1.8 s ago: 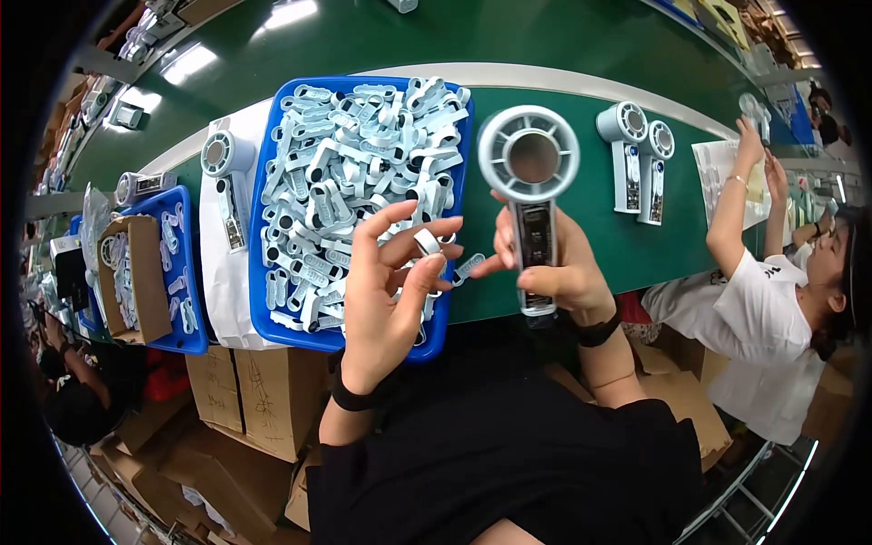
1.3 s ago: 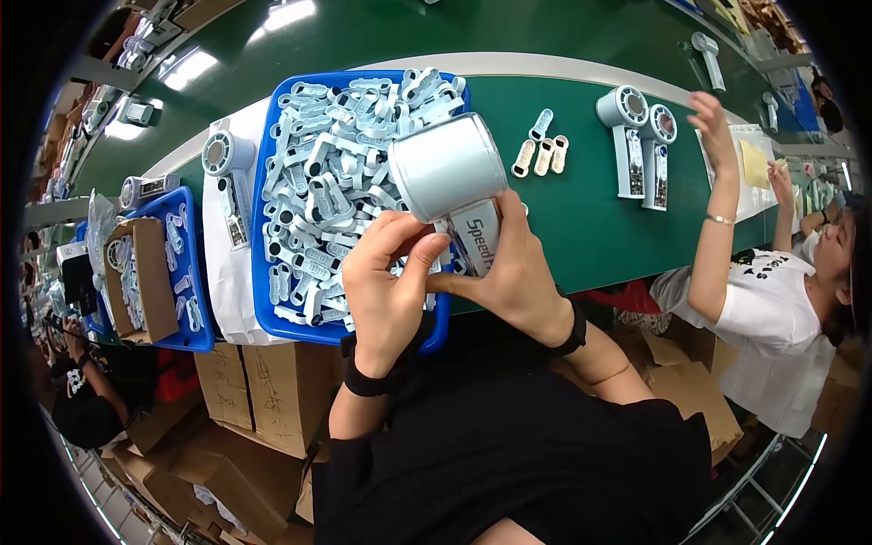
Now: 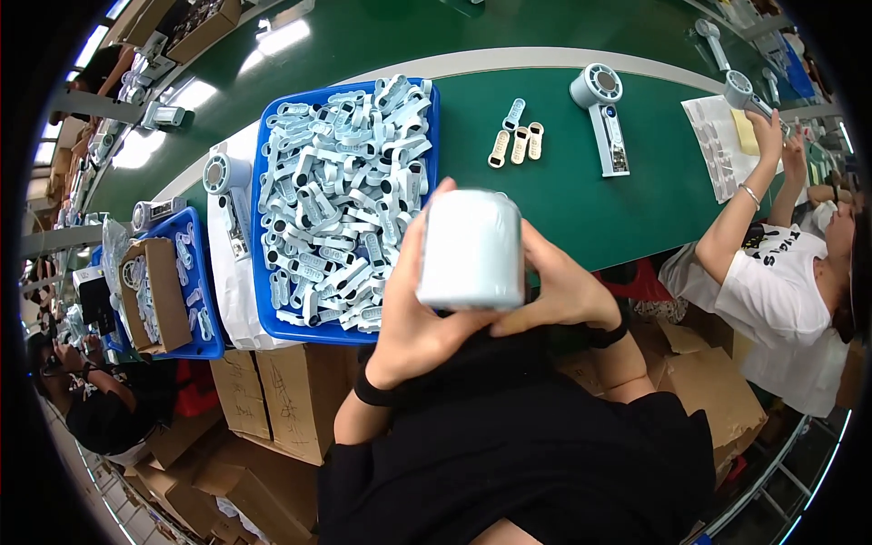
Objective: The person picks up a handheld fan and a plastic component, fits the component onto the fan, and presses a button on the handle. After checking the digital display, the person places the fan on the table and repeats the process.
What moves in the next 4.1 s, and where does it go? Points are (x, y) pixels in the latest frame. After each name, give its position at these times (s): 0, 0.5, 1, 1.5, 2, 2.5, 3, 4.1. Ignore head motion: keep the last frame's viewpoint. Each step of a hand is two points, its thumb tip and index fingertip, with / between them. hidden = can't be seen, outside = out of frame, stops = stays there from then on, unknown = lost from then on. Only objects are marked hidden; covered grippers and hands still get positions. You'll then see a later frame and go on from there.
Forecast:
light blue handheld fan: (471, 253) (506, 252) (491, 252) (488, 282) (482, 360) (623, 165) (646, 97) (646, 97)
light blue plastic button cover: hidden hidden (507, 286) (501, 304) (506, 357) (615, 186) (644, 127) (644, 127)
light blue plastic button cover: (453, 251) (453, 251) (453, 251) (453, 251) (453, 251) (453, 251) (453, 251) (410, 222)
left hand: (504, 300)/(461, 217) (528, 294)/(463, 193) (503, 281)/(403, 190) (493, 300)/(398, 199) (488, 357)/(414, 247) (382, 293)/(362, 258) (461, 270)/(451, 247) (414, 238)/(393, 190)
right hand: (497, 331)/(482, 222) (510, 326)/(535, 222) (498, 309)/(509, 227) (505, 327)/(515, 239) (488, 403)/(509, 302) (607, 220)/(620, 160) (637, 118)/(655, 105) (618, 3)/(605, 6)

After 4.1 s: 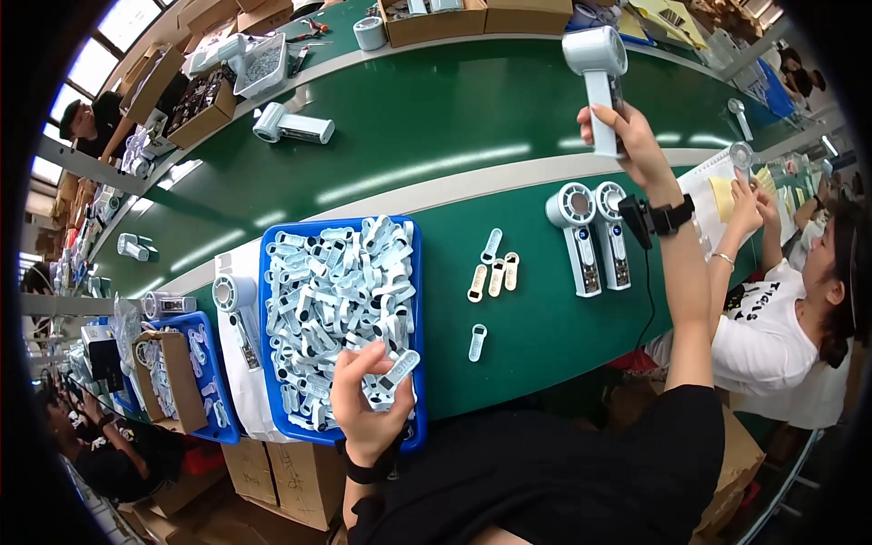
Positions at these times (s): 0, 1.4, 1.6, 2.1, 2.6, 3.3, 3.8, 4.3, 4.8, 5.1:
light blue handheld fan: (601, 84) (451, 309) (432, 341) (438, 342) (458, 330) (621, 220) stops
light blue handheld fan: (293, 125) (293, 125) (293, 125) (293, 125) (293, 125) (293, 125) (293, 125) (489, 78) (469, 307) (442, 312)
light blue plastic button cover: (399, 371) (439, 350) (444, 384) (454, 382) (474, 362) (625, 229) stops
light blue plastic button cover: hidden hidden hidden hidden hidden hidden (326, 363) (308, 352) (364, 378) (421, 353)
left hand: (403, 377)/(383, 347) (439, 352)/(422, 324) (437, 371)/(422, 313) (445, 375)/(411, 307) (364, 392)/(348, 365) (337, 356)/(321, 346) (334, 360)/(322, 358) (307, 361)/(302, 354) (364, 381)/(356, 350) (419, 363)/(410, 339)
right hand: (594, 110)/(581, 112) (433, 371)/(460, 299) (437, 399)/(437, 323) (449, 408)/(432, 344) (462, 403)/(445, 358) (619, 234)/(623, 223) (519, 100)/(526, 53) (509, 81)/(518, 81) (478, 365)/(447, 295) (424, 391)/(436, 319)

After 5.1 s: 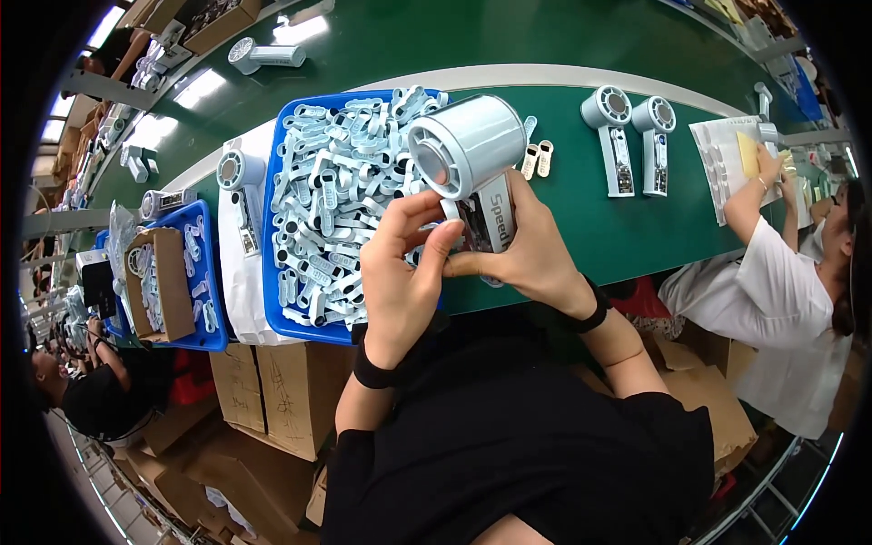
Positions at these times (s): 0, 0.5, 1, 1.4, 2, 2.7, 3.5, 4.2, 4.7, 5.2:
light blue handheld fan: (476, 174) (479, 162) (480, 156) (476, 156) (460, 187) (537, 171) (621, 138) stops
light blue handheld fan: (266, 56) (266, 56) (266, 56) (266, 56) (266, 56) (266, 56) (266, 56) outside (466, 165) (458, 176)
light blue plastic button cover: (450, 211) (455, 212) (450, 210) (453, 205) (467, 241) (537, 198) hidden hidden (627, 147) (627, 147)
light blue plastic button cover: hidden hidden hidden hidden hidden hidden hidden (302, 254) (409, 201) (437, 219)
left hand: (447, 224)/(440, 194) (450, 228)/(463, 191) (452, 221)/(453, 174) (452, 207)/(442, 187) (461, 223)/(453, 157) (416, 240)/(387, 179) (352, 255)/(352, 229) (299, 261)/(291, 241) (413, 230)/(395, 188) (437, 218)/(428, 200)
right hand: (448, 261)/(469, 178) (448, 267)/(465, 164) (449, 276)/(466, 160) (431, 240)/(482, 159) (449, 271)/(447, 188) (518, 233)/(497, 183) (576, 117)/(596, 90) (487, 7)/(493, 1) (442, 249)/(448, 175) (427, 250)/(473, 167)

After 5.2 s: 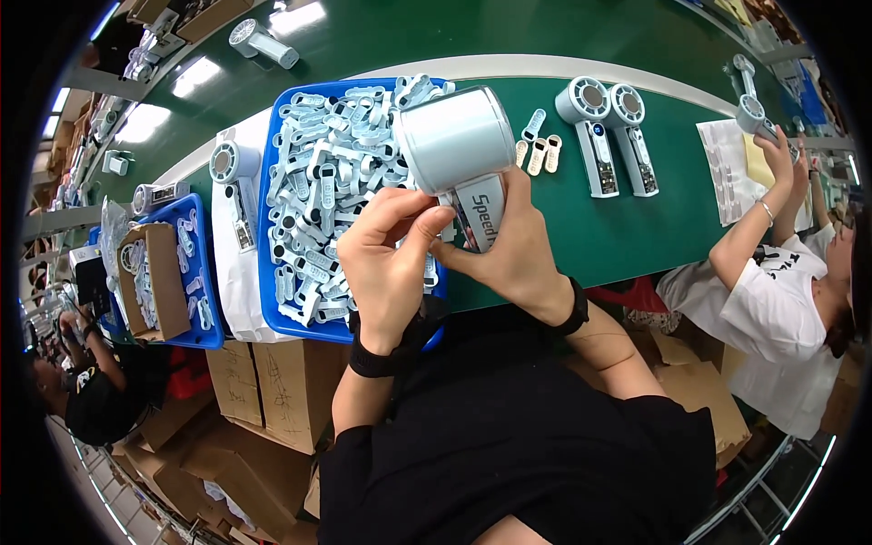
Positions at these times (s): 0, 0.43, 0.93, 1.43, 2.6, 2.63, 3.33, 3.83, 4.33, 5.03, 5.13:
light blue handheld fan: (465, 169) (466, 174) (476, 215) (478, 255) (569, 253) (578, 264) (554, 282) (578, 247) (683, 153) (655, 132) (655, 132)
light blue handheld fan: (263, 44) (263, 44) (263, 44) (263, 44) (263, 44) (263, 44) (263, 44) (263, 44) (263, 44) (263, 44) outside
light blue plastic button cover: (444, 215) (463, 228) (499, 264) (510, 291) hidden hidden hidden (555, 271) (683, 179) (658, 142) (658, 142)
left hand: (444, 215)/(435, 195) (470, 217)/(443, 158) (504, 269)/(479, 177) (495, 292)/(440, 207) (525, 297)/(529, 236) (527, 301)/(544, 245) (526, 292)/(547, 259) (555, 301)/(550, 249) (437, 257)/(427, 233) (382, 235)/(371, 218) (377, 232)/(369, 210)
right hand: (433, 247)/(482, 161) (450, 253)/(466, 170) (481, 302)/(463, 221) (500, 333)/(510, 220) (600, 299)/(616, 227) (600, 304)/(625, 231) (548, 293)/(552, 259) (605, 312)/(639, 241) (659, 178)/(672, 156) (606, 47)/(621, 18) (577, 21)/outside

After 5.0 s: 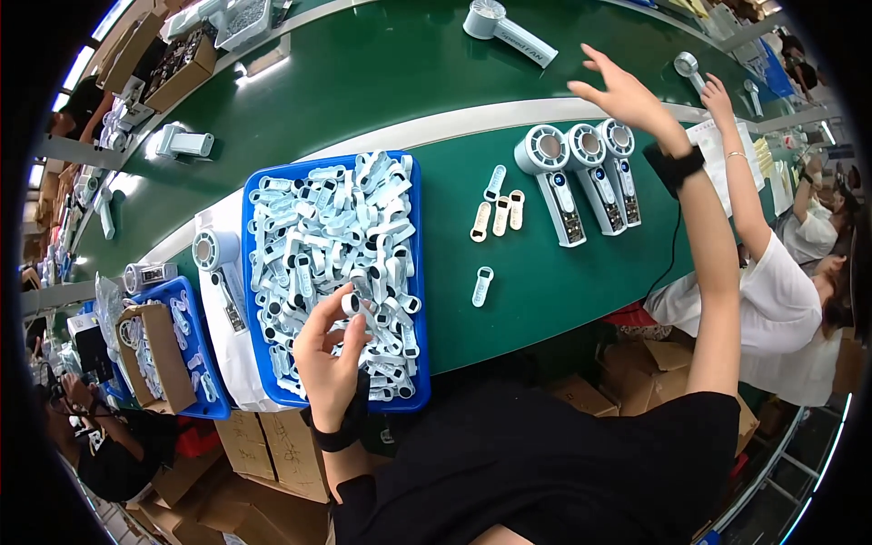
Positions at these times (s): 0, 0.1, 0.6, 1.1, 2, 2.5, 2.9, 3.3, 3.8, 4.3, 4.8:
light blue handheld fan: (507, 33) (526, 27) (537, 39) (454, 268) (440, 304) (464, 306) (504, 278) (458, 323) (468, 315) (633, 167) (624, 201)
light blue plastic button cover: (356, 308) (352, 314) (338, 340) (433, 300) (452, 334) (477, 324) (513, 295) (480, 337) (496, 329) (640, 174) (636, 184)
left hand: (365, 315)/(353, 300) (360, 317)/(350, 297) (342, 346)/(331, 317) (430, 305)/(422, 282) (449, 336)/(441, 248) (449, 327)/(410, 258) (386, 319)/(358, 291) (453, 338)/(382, 252) (455, 346)/(396, 265) (393, 336)/(375, 312) (376, 335)/(366, 316)
right hand: (572, 84)/(585, 47) (541, 56)/(556, 22) (553, 54)/(538, 51) (431, 344)/(458, 253) (447, 369)/(435, 297) (469, 368)/(451, 311) (496, 344)/(486, 289) (479, 388)/(451, 321) (488, 372)/(470, 315) (629, 181)/(625, 171) (487, 79)/(491, 24)

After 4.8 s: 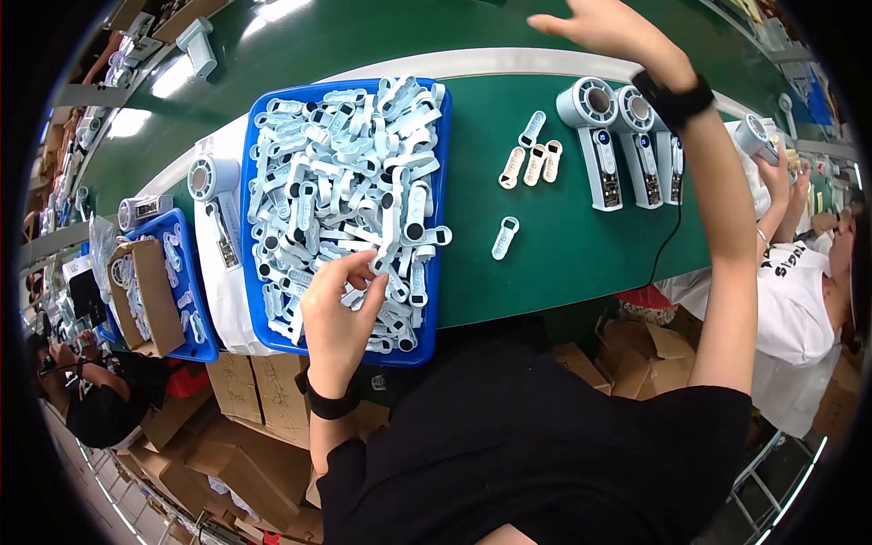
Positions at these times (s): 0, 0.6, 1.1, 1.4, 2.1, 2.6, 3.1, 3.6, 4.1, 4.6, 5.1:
light blue handheld fan: hidden outside (447, 206) (441, 210) (438, 208) (450, 209) (434, 249) (439, 247) (553, 223) (692, 128) (671, 146)
light blue plastic button cover: (386, 247) (334, 248) (413, 272) (417, 269) (422, 270) (439, 273) (452, 311) (456, 299) (563, 253) (696, 140) (676, 151)
light blue plastic button cover: (431, 237) (496, 217) (496, 217) (496, 217) (496, 217) (496, 217) (496, 217) (496, 217) (496, 217) (496, 217) hidden
left hand: (382, 280)/(373, 258) (336, 280)/(320, 257) (406, 282)/(396, 250) (428, 276)/(404, 244) (424, 264)/(408, 240) (440, 270)/(407, 220) (464, 305)/(422, 214) (449, 290)/(419, 208) (476, 283)/(468, 259) (506, 267)/(501, 237) (479, 221)/(486, 211)
right hand: (535, 21)/outside outside (469, 286)/(443, 197) (417, 326)/(441, 195) (408, 300)/(466, 190) (429, 288)/(467, 189) (446, 334)/(427, 240) (452, 338)/(428, 251) (542, 291)/(505, 226) (683, 136)/(679, 128) (650, 74)/(671, 39)

